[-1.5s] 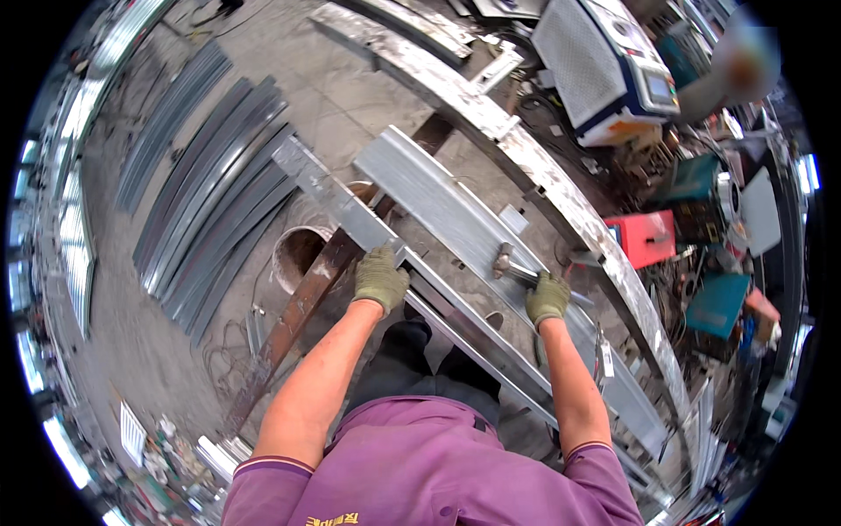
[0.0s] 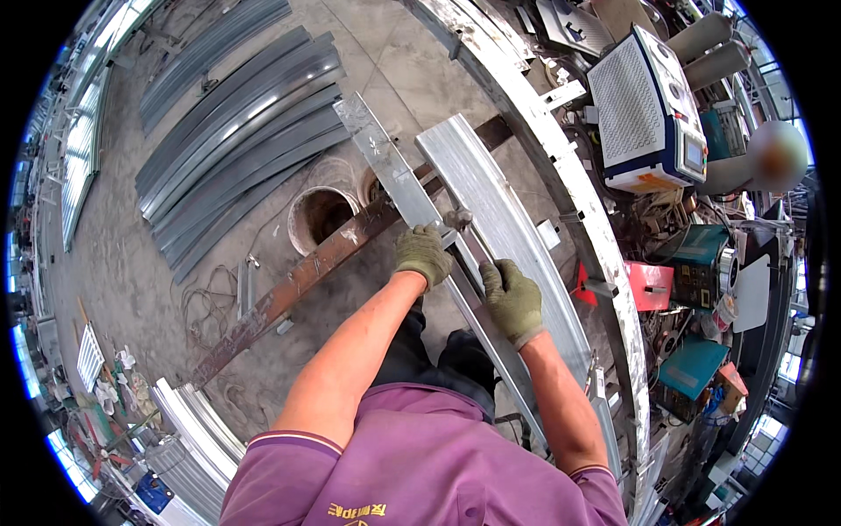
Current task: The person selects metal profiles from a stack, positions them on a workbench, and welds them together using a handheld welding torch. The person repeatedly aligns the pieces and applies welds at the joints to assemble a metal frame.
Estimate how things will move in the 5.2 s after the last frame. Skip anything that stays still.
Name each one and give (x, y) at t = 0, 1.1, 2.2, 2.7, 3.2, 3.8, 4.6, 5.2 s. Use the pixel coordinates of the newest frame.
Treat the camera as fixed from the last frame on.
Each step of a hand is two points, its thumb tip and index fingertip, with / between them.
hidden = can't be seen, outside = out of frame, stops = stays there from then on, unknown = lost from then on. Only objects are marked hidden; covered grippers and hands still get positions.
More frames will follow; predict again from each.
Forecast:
steel-handled hammer: (481, 256) (491, 318) (519, 291) (508, 292) (491, 310) (508, 295) (478, 275) (499, 288)
left hand: (446, 256)/(431, 232) (436, 257)/(433, 229) (443, 255)/(442, 231) (429, 267)/(438, 239) (432, 252)/(433, 242) (420, 255)/(417, 247) (469, 278)/(430, 262) (477, 284)/(429, 267)
right hand: (485, 267)/(492, 267) (496, 336)/(505, 330) (519, 302)/(506, 316) (512, 302)/(501, 317) (491, 329)/(482, 336) (498, 314)/(504, 316) (483, 290)/(493, 297) (500, 305)/(504, 312)

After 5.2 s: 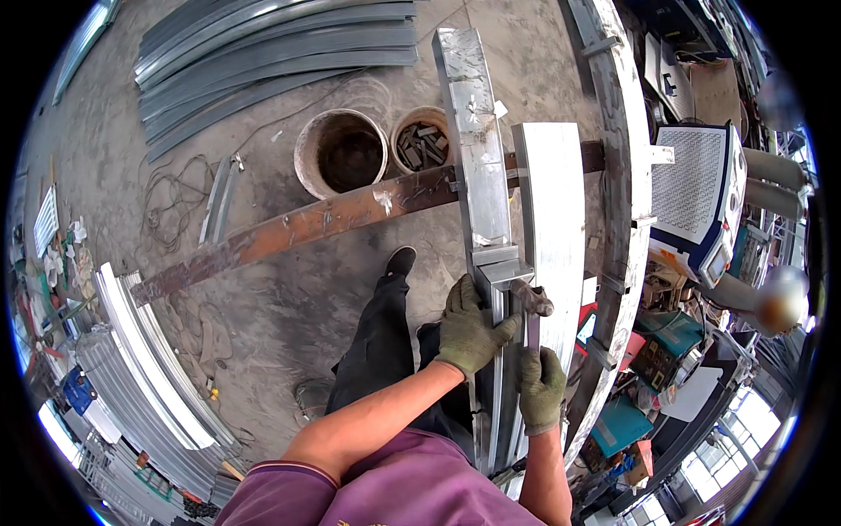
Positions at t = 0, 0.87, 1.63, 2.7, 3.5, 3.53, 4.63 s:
steel-handled hammer: (532, 334) (521, 344) (528, 309) (492, 363) (521, 346) stops
left hand: (512, 320)/(466, 276) (488, 287)/(499, 260) (481, 277)/(483, 250) (479, 272)/(481, 246) (498, 286)/(493, 256) (501, 285)/(495, 257) (515, 284)/(493, 265)
right hand: (529, 355)/(525, 359) (504, 363)/(525, 359) (537, 334)/(530, 331) (496, 382)/(502, 379) (518, 366)/(516, 367) stops

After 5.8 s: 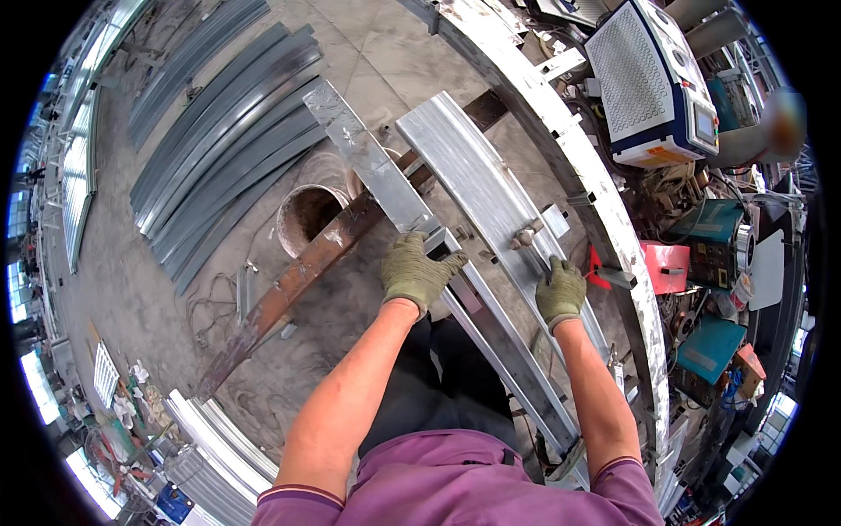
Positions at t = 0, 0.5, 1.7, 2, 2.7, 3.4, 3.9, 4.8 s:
silver handheld welding torch: (616, 375) hidden (595, 375) (608, 388) (484, 346) (484, 332) (480, 331) (475, 326)
left hand: (462, 258)/(421, 234) (448, 255)/(425, 237) (421, 243)/(395, 230) (436, 247)/(399, 232) (467, 261)/(429, 239) (466, 270)/(434, 245) stops
right hand: (543, 272)/(546, 254) (464, 259)/(447, 230) (586, 382)/(594, 383) (593, 397)/(596, 397) (448, 365)/(464, 347) (441, 349)/(454, 340) (438, 349)/(452, 340) (434, 339)/(447, 331)

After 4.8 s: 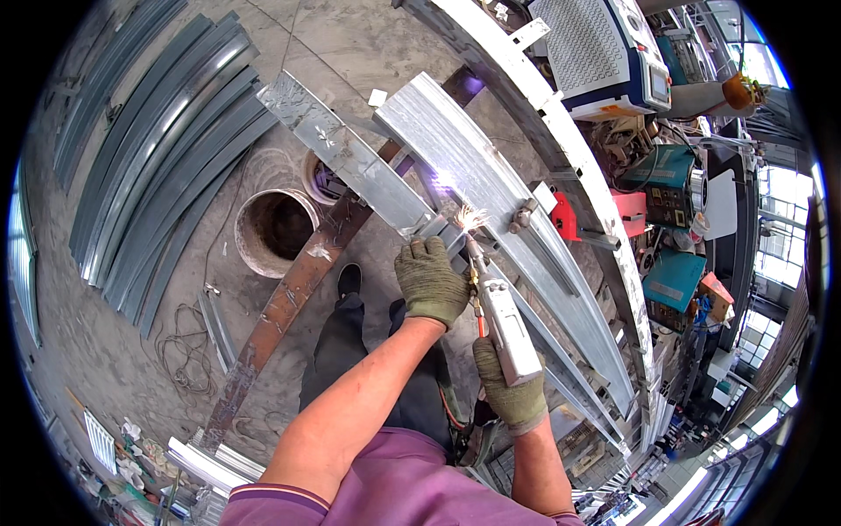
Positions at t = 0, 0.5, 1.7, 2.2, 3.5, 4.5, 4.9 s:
silver handheld welding torch: (505, 322) (506, 324) (509, 329) (510, 332) (540, 343) (644, 274) (553, 262)
left hand: (470, 265)/(437, 245) (472, 264)/(435, 243) (467, 259)/(438, 240) (466, 256)/(436, 236) (461, 270)/(431, 244) (511, 308)/(501, 285) (524, 299)/(495, 268)
right hand: (477, 347)/(487, 335) (477, 351)/(486, 342) (478, 360)/(485, 340) (479, 361)/(486, 341) (516, 371)/(524, 355) (643, 314)/(640, 292) (570, 295)/(555, 274)

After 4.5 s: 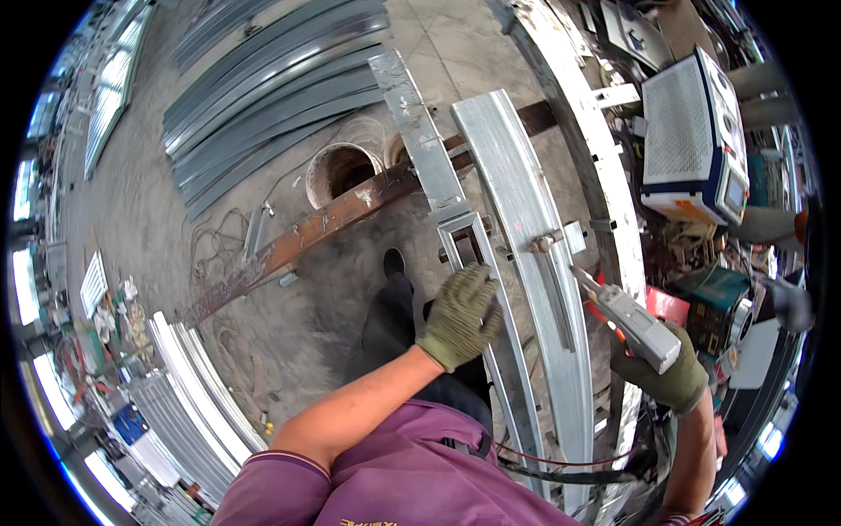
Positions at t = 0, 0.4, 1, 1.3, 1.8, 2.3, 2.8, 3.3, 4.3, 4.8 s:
silver handheld welding torch: (632, 323) (541, 267) (532, 262) (529, 261) (531, 262) (531, 263) (530, 264) (536, 259) (529, 263) (530, 265)
left hand: (493, 307)/(491, 278) (513, 314)/(497, 270) stops
right hand: (616, 366)/(622, 342) (546, 307)/(539, 280) (539, 292)/(533, 277) (535, 291)/(529, 275) (536, 299)/(529, 276) stops

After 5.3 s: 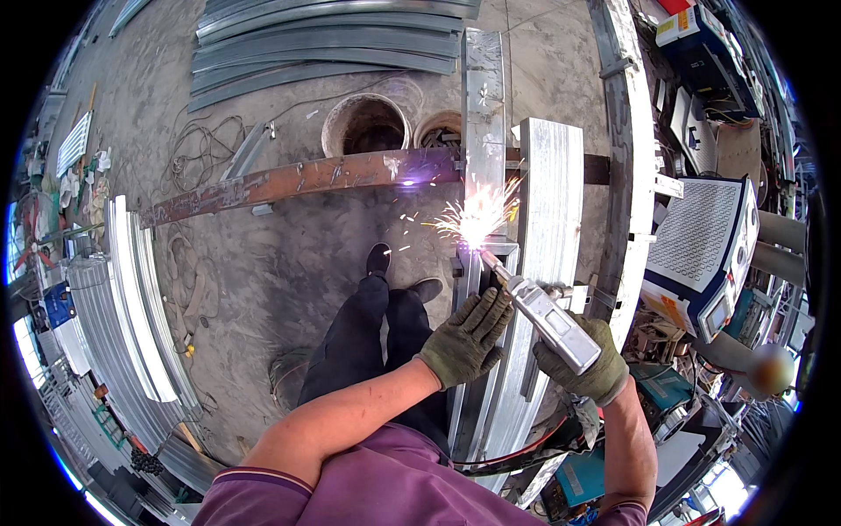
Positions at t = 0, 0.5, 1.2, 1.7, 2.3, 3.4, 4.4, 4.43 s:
silver handheld welding torch: (548, 321) (550, 324) (551, 325) (553, 327) (556, 335) (588, 422) (449, 345) (452, 348)
right hand: (540, 355)/(544, 330) (541, 357)/(543, 334) (543, 360)/(546, 337) (544, 361)/(549, 341) (547, 368)/(554, 351) (556, 441)/(568, 432) (425, 448)/(450, 438) (428, 454)/(444, 447)

